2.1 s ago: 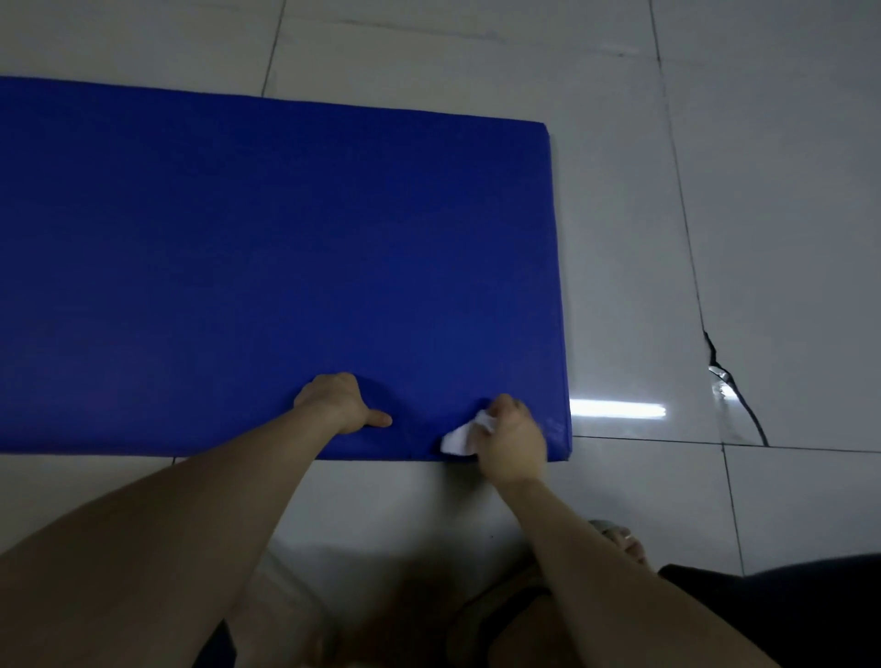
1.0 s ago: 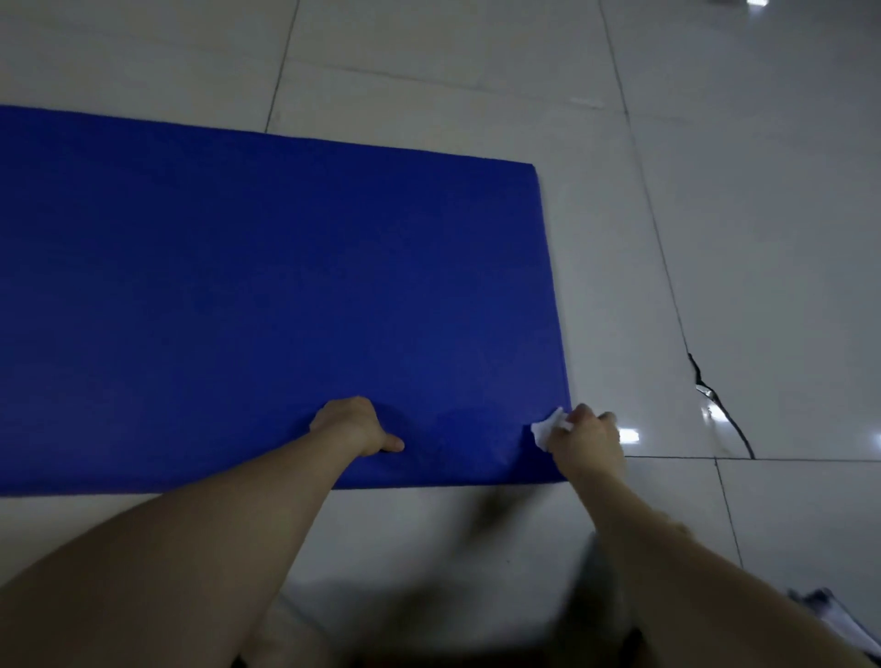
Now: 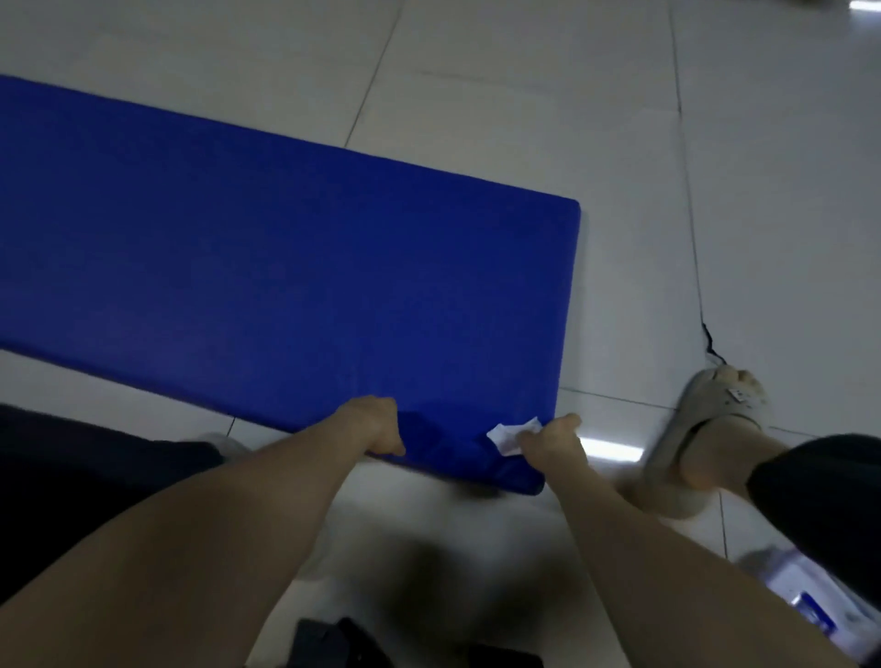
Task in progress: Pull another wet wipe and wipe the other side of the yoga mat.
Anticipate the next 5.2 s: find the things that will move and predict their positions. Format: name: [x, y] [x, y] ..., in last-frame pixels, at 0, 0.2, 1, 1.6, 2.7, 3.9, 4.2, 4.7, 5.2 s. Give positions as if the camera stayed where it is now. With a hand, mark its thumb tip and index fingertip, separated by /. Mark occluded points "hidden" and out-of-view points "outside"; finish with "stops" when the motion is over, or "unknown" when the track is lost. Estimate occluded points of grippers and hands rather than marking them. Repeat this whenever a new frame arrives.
white wet wipe: [512, 437] [501, 471] [436, 421] [430, 394] [450, 372] [543, 364] [477, 325] [530, 343] [440, 306]
left hand: [404, 452]/[388, 425] [378, 433]/[365, 418] [391, 426]/[364, 381] [392, 425]/[364, 378] [392, 425]/[365, 381] [386, 398]/[384, 310] stops
right hand: [531, 422]/[557, 426] [521, 462]/[539, 462] [438, 412]/[453, 414] [442, 390]/[444, 389] [454, 362]/[468, 370] [549, 359]/[555, 370] [483, 311]/[491, 330] [533, 335]/[541, 349] [442, 298]/[452, 309]

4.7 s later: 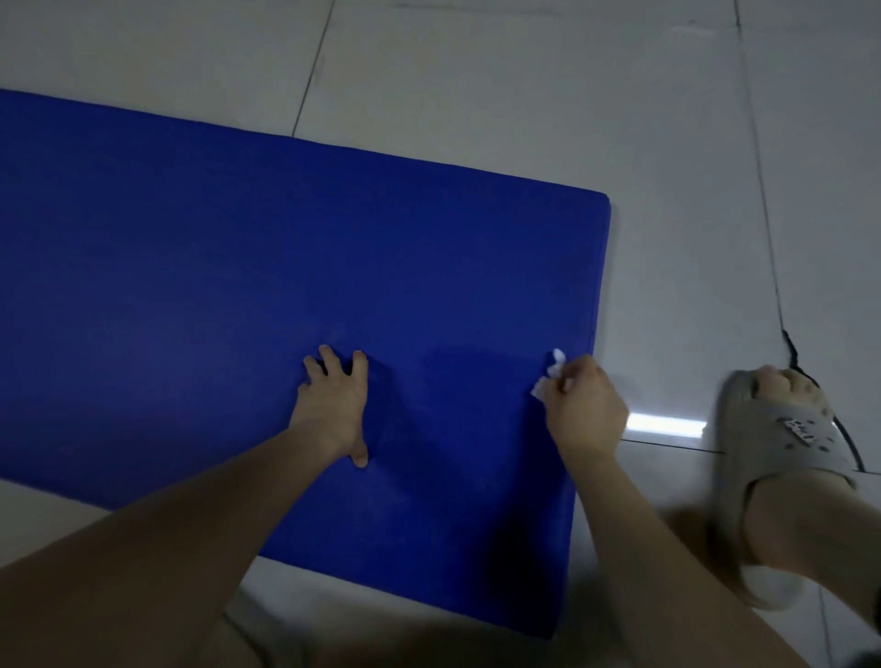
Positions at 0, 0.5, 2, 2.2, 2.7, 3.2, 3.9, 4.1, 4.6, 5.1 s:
white wet wipe: [551, 375] [428, 333] [499, 284] [426, 288] [587, 299] [430, 266] [506, 246] [437, 242] [578, 227] [518, 212]
left hand: [367, 468]/[357, 349] [370, 465]/[356, 347] [386, 389]/[382, 274] [386, 389]/[382, 274] [388, 390]/[384, 273] [388, 386]/[381, 273] [390, 358]/[390, 242] stops
right hand: [555, 365]/[567, 382] [431, 323]/[446, 335] [500, 286]/[515, 294] [431, 287]/[441, 289] [606, 303]/[608, 307] [447, 261]/[452, 252] [515, 252]/[524, 254] [452, 243]/[459, 236] [591, 228]/[596, 242] [524, 212]/[535, 218]

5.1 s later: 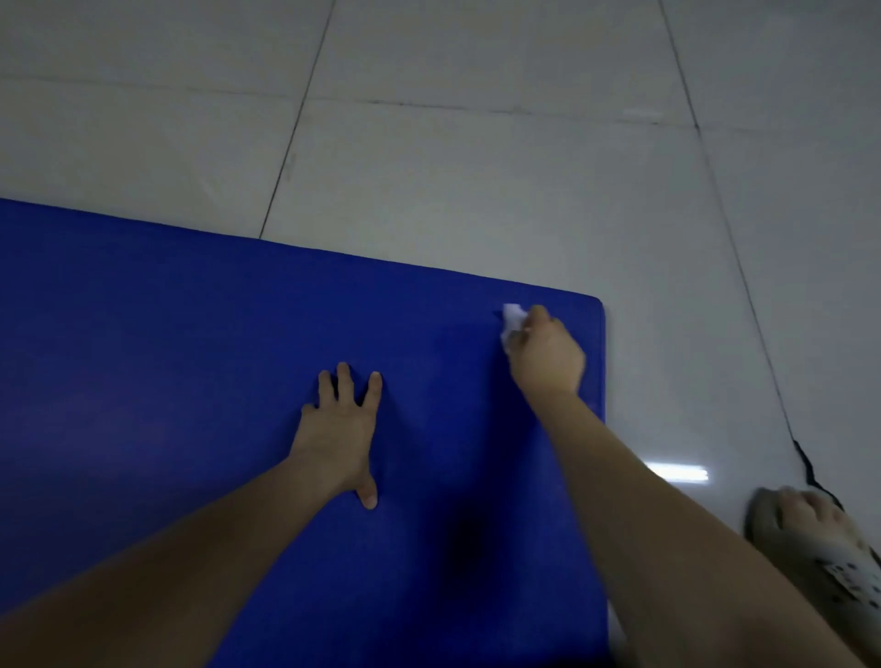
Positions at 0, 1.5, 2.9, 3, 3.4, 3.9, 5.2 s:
white wet wipe: [513, 322] [470, 280] [418, 303] [418, 303] [444, 292] [427, 282] [357, 307]
left hand: [378, 503]/[375, 365] [380, 499]/[378, 365] [389, 464]/[370, 382] [406, 378]/[393, 358] [428, 287]/[429, 299] [407, 275]/[415, 281] [346, 306]/[339, 307]
right hand: [519, 323]/[530, 326] [483, 308]/[480, 297] [482, 375]/[533, 336] [481, 391]/[531, 333] [479, 385]/[524, 336] [479, 383]/[523, 335] [477, 386]/[520, 346]

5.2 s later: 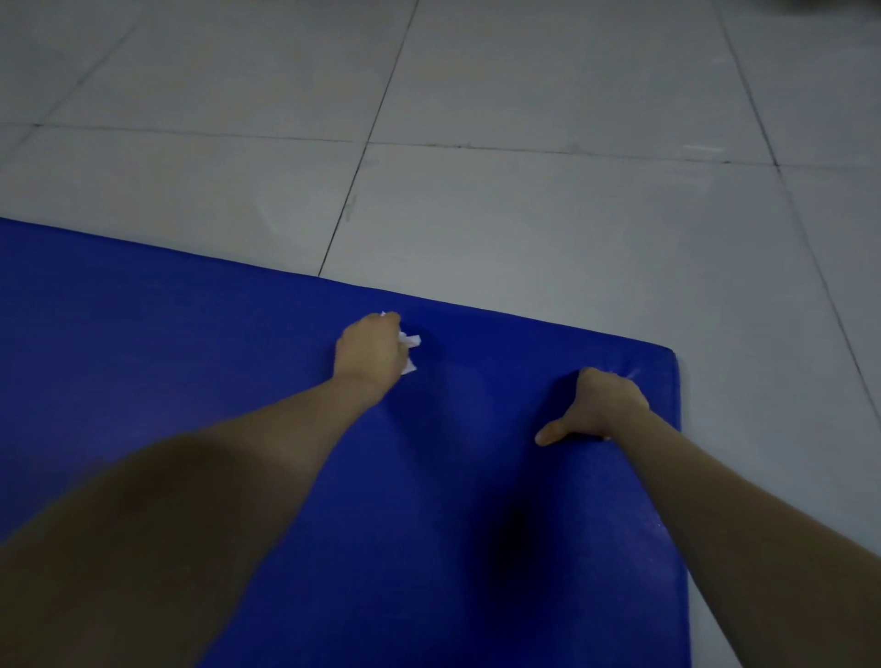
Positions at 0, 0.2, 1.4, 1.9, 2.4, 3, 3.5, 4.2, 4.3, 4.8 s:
white wet wipe: [409, 350] [476, 371] [543, 421] [356, 377] [535, 441] [352, 415] [512, 474] [454, 476] [496, 495] [348, 474]
left hand: [397, 348]/[391, 349] [474, 363]/[462, 374] [544, 441]/[540, 416] [351, 390]/[341, 394] [534, 456]/[523, 440] [360, 415]/[337, 415] [513, 499]/[492, 462] [467, 486]/[432, 453] [508, 505]/[477, 466] [358, 481]/[334, 477]
right hand: [532, 441]/[579, 399] [533, 441]/[579, 402] [538, 433]/[584, 401] [532, 443]/[582, 403] [534, 438]/[584, 407] [534, 556]/[599, 479] [528, 572]/[574, 509] stops

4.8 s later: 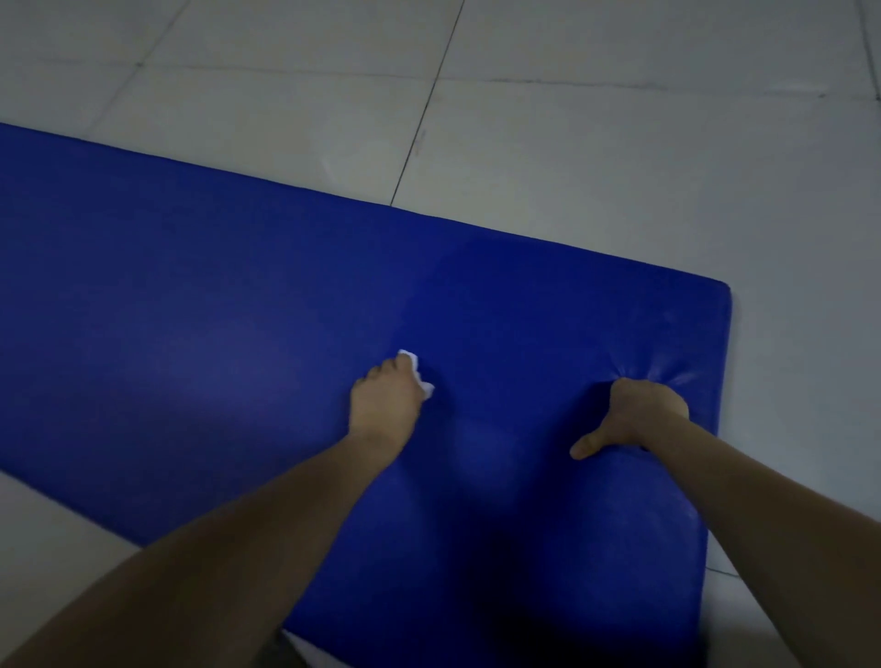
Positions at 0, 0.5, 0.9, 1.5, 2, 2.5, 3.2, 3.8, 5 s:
white wet wipe: [417, 373] [557, 433] [431, 402] [545, 460] [379, 418] [510, 498] [375, 449] [485, 523] [376, 501]
left hand: [424, 381]/[404, 375] [565, 458]/[547, 432] [436, 416]/[418, 416] [556, 480]/[538, 463] [385, 425]/[372, 429] [520, 499]/[500, 507] [373, 453]/[372, 459] [481, 542]/[474, 527] [375, 508]/[361, 508]
right hand: [567, 458]/[617, 418] [568, 457]/[618, 419] [567, 459]/[617, 418] [564, 458]/[620, 420] [567, 458]/[624, 417] [560, 533]/[609, 450] [560, 531]/[602, 472] stops

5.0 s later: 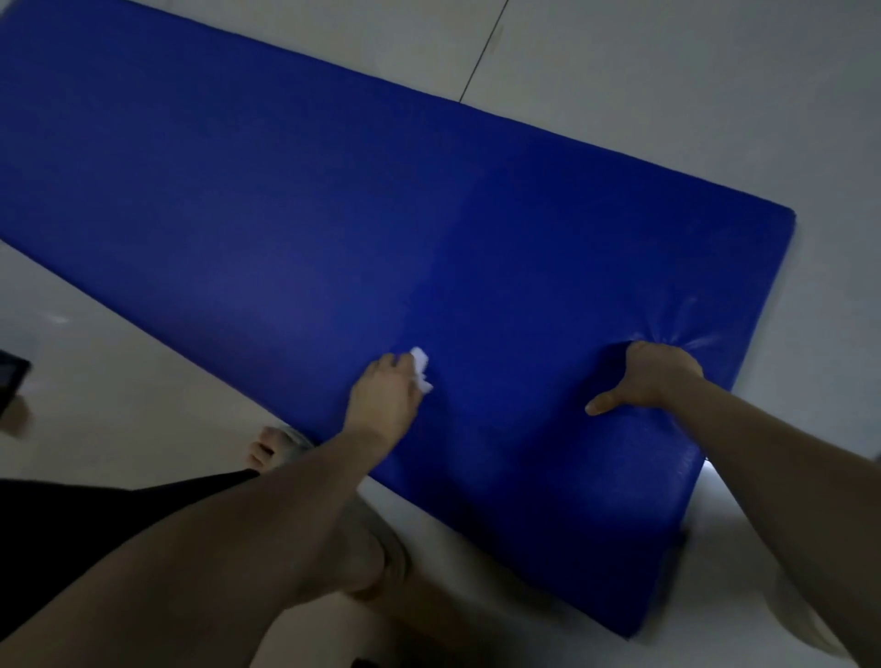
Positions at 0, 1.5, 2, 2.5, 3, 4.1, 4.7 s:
blue yoga mat: [365, 248] [365, 248] [365, 248] [365, 248] [365, 248] [365, 248] [342, 248]
white wet wipe: [420, 368] [416, 404] [491, 474] [416, 433] [442, 469] [369, 426] [338, 421]
left hand: [419, 372]/[405, 372] [409, 408]/[410, 406] [481, 488]/[475, 466] [422, 442]/[414, 439] [436, 480]/[443, 449] [371, 431]/[352, 435] [336, 422]/[353, 430]
right hand: [581, 414]/[631, 375] [557, 505]/[601, 456] [561, 503]/[604, 459] [560, 504]/[604, 459] [562, 504]/[605, 458] [561, 505]/[604, 459] [467, 507]/[511, 433]

